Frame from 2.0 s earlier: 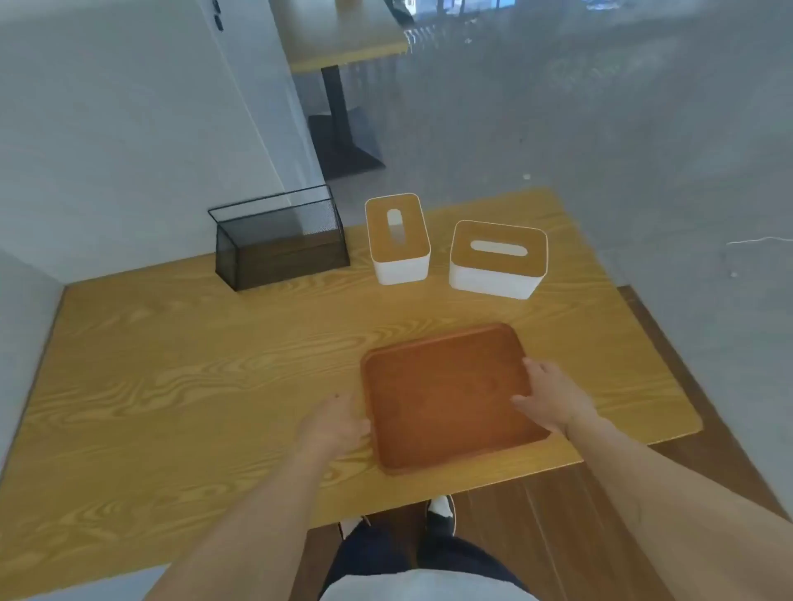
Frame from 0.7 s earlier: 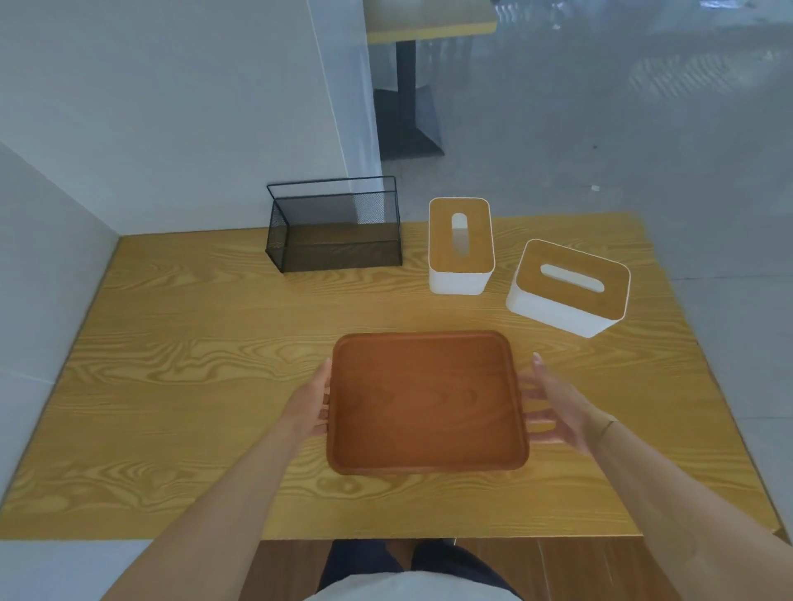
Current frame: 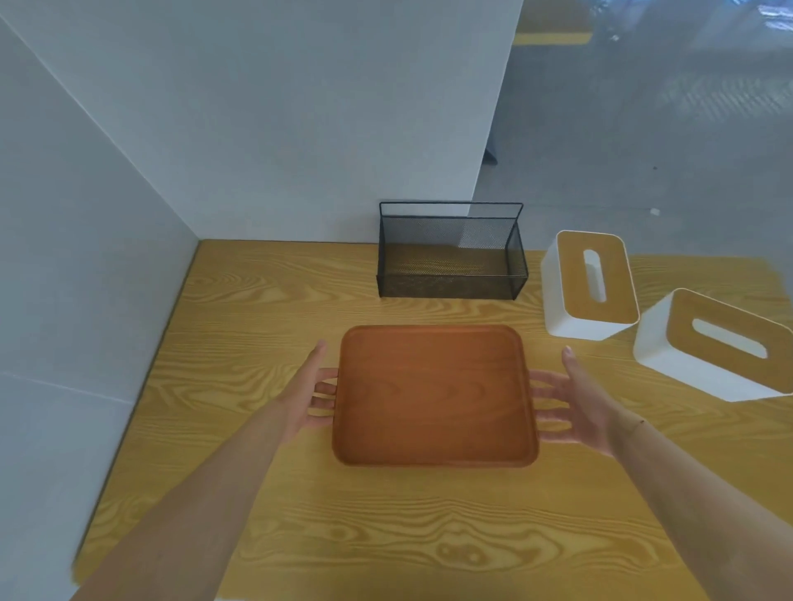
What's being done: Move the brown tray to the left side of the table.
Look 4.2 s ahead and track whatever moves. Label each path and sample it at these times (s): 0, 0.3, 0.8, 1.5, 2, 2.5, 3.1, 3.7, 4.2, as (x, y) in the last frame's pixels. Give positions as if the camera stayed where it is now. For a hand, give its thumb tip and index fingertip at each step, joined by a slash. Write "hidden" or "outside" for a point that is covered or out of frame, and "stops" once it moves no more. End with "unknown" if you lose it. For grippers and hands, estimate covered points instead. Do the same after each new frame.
brown rectangular tray: (434, 395) (434, 375) (444, 364) (444, 365) (449, 363) (454, 360) stops
left hand: (325, 342)/(347, 377) (336, 327)/(356, 359) (359, 325)/(370, 348) (385, 425)/(349, 376) (390, 424)/(354, 374) (397, 424)/(360, 370) stops
right hand: (563, 348)/(524, 376) (555, 336)/(520, 360) (545, 335)/(523, 353) (500, 432)/(539, 384) (505, 429)/(543, 381) (513, 428)/(549, 380) stops

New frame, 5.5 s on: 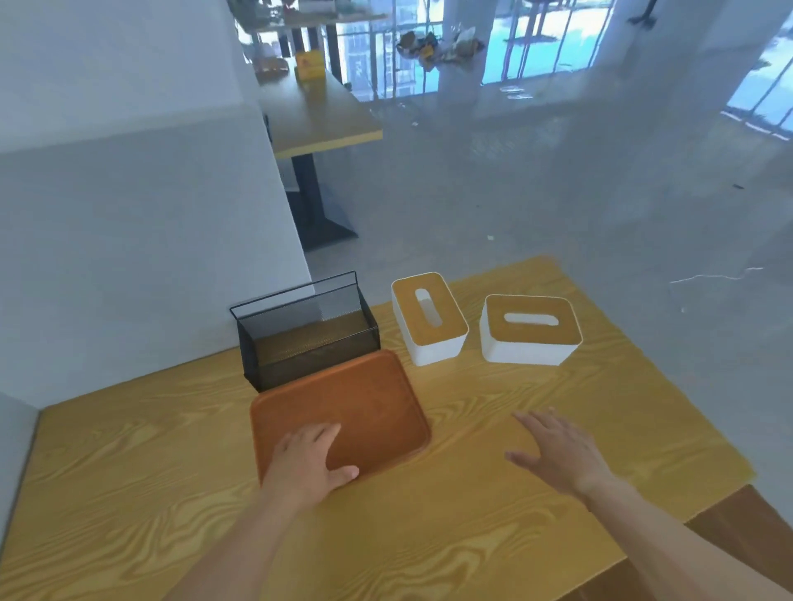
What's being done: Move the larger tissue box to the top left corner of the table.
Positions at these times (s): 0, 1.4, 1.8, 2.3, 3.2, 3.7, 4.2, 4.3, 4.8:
larger white tissue box with wooden lid: (530, 327) (530, 327) (520, 332) (517, 333) (521, 348) (448, 453) outside outside outside
left hand: (363, 458)/(342, 414) (506, 350)/(486, 295) (502, 353)/(488, 290) (511, 352)/(495, 290) (531, 389)/(493, 309) (477, 531)/(396, 433) outside outside outside
right hand: (509, 447)/(519, 406) (576, 359)/(580, 299) (562, 359)/(566, 294) (544, 353)/(544, 290) (566, 378)/(547, 296) (517, 486)/(458, 385) outside/(254, 590) outside outside/(139, 577)

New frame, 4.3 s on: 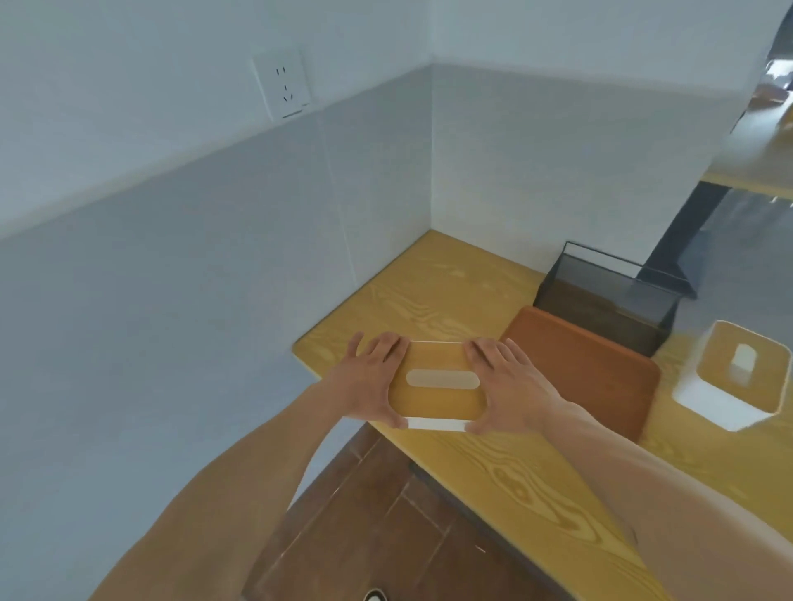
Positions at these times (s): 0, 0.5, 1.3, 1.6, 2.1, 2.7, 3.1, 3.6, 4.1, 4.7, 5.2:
larger white tissue box with wooden lid: (440, 384) (422, 343) (440, 279) (439, 267) (441, 260) (442, 255) (441, 241) (441, 232) (444, 230) stops
left hand: (409, 426)/(407, 335) (392, 369)/(404, 299) (413, 288)/(433, 245) (412, 275)/(435, 236) (413, 264)/(431, 228) (418, 270)/(425, 253) (424, 253)/(425, 236) (425, 252)/(427, 227) (427, 251)/(431, 224) (426, 249)/(431, 222) (451, 248)/(452, 243)
right hand: (459, 424)/(466, 337) (434, 372)/(451, 302) (442, 296)/(468, 255) (439, 284)/(465, 248) (436, 275)/(467, 239) (457, 271)/(464, 263) (442, 264)/(461, 248) (438, 256)/(461, 235) (443, 252)/(464, 232) (445, 250)/(465, 230) (485, 255)/(494, 264)

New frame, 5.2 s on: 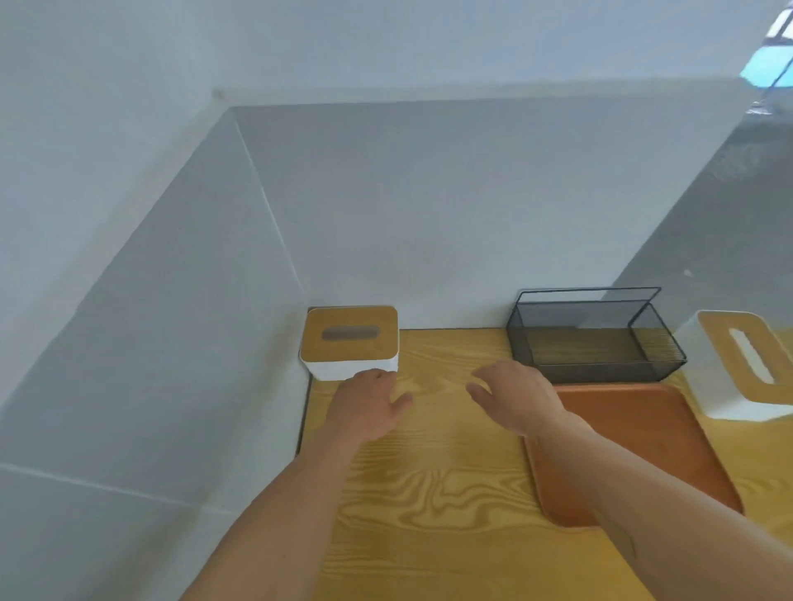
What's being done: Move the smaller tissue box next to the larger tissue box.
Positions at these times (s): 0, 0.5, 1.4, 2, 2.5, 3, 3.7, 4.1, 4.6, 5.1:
smaller white tissue box with wooden lid: (743, 364) (743, 364) (743, 364) (743, 364) (743, 364) (732, 361) (731, 368) (757, 388) outside (758, 451)
left hand: (411, 392)/(393, 369) (697, 496)/(646, 437) outside outside/(765, 390) outside/(755, 371) outside/(735, 354) outside/(733, 351) (787, 433)/(746, 353) outside/(783, 366) (792, 524)/(720, 411)
right hand: (469, 383)/(475, 378) outside outside outside outside (791, 380)/(730, 314) (791, 379)/(719, 318) outside/(773, 334) outside outside/(779, 388)

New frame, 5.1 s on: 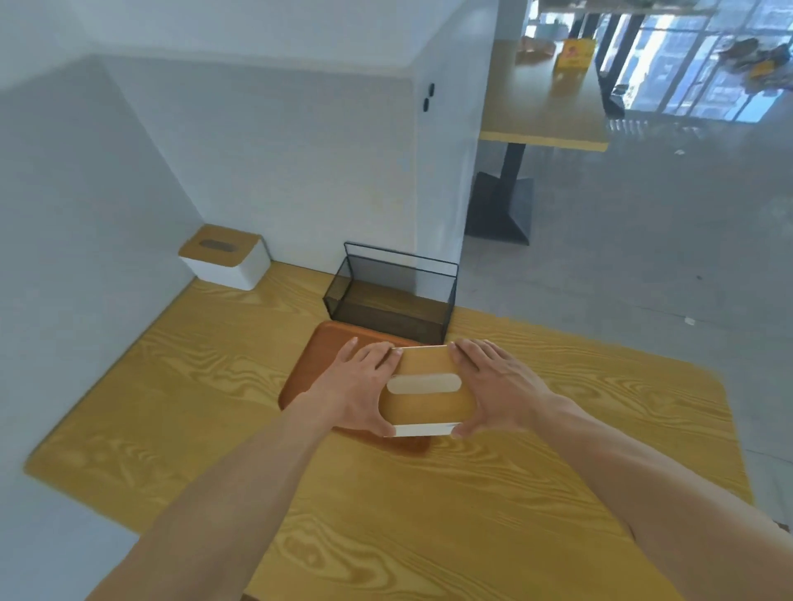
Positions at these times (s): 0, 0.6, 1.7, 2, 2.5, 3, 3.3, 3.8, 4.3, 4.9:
smaller white tissue box with wooden lid: (424, 389) (200, 399) (255, 320) (257, 316) (259, 312) (264, 290) (271, 278) (280, 267) (283, 263) (286, 264)
left hand: (390, 431)/(391, 342) (159, 448)/(167, 357) (220, 336)/(251, 284) (224, 333)/(250, 282) (215, 346)/(223, 311) (230, 317)/(236, 285) (241, 303)/(247, 272) (251, 291)/(256, 261) (256, 289)/(260, 257) (247, 288)/(257, 258)
right hand: (435, 434)/(443, 338) (199, 437)/(215, 343) (244, 343)/(281, 290) (246, 338)/(282, 289) (235, 361)/(263, 330) (239, 326)/(273, 301) (251, 312)/(281, 287) (260, 300)/(291, 275) (263, 296)/(294, 269) (271, 297)/(288, 270)

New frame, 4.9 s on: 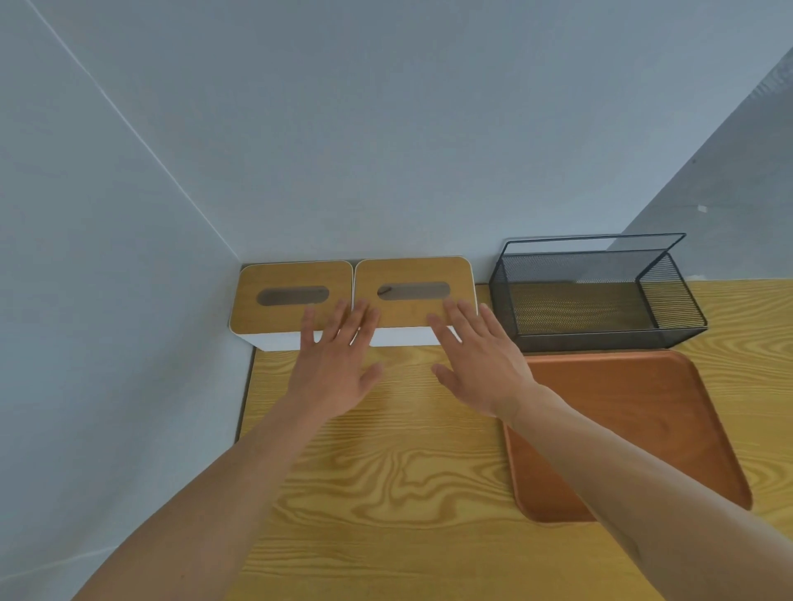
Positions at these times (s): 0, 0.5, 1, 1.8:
smaller white tissue box with wooden lid: (414, 299) (414, 300) (430, 300) (433, 300)
left hand: (382, 358)/(371, 305) (383, 360)/(373, 307) (399, 362)/(388, 305) (401, 362)/(392, 303)
right hand: (431, 362)/(433, 311) (442, 358)/(437, 310) (462, 361)/(453, 310) (460, 366)/(454, 308)

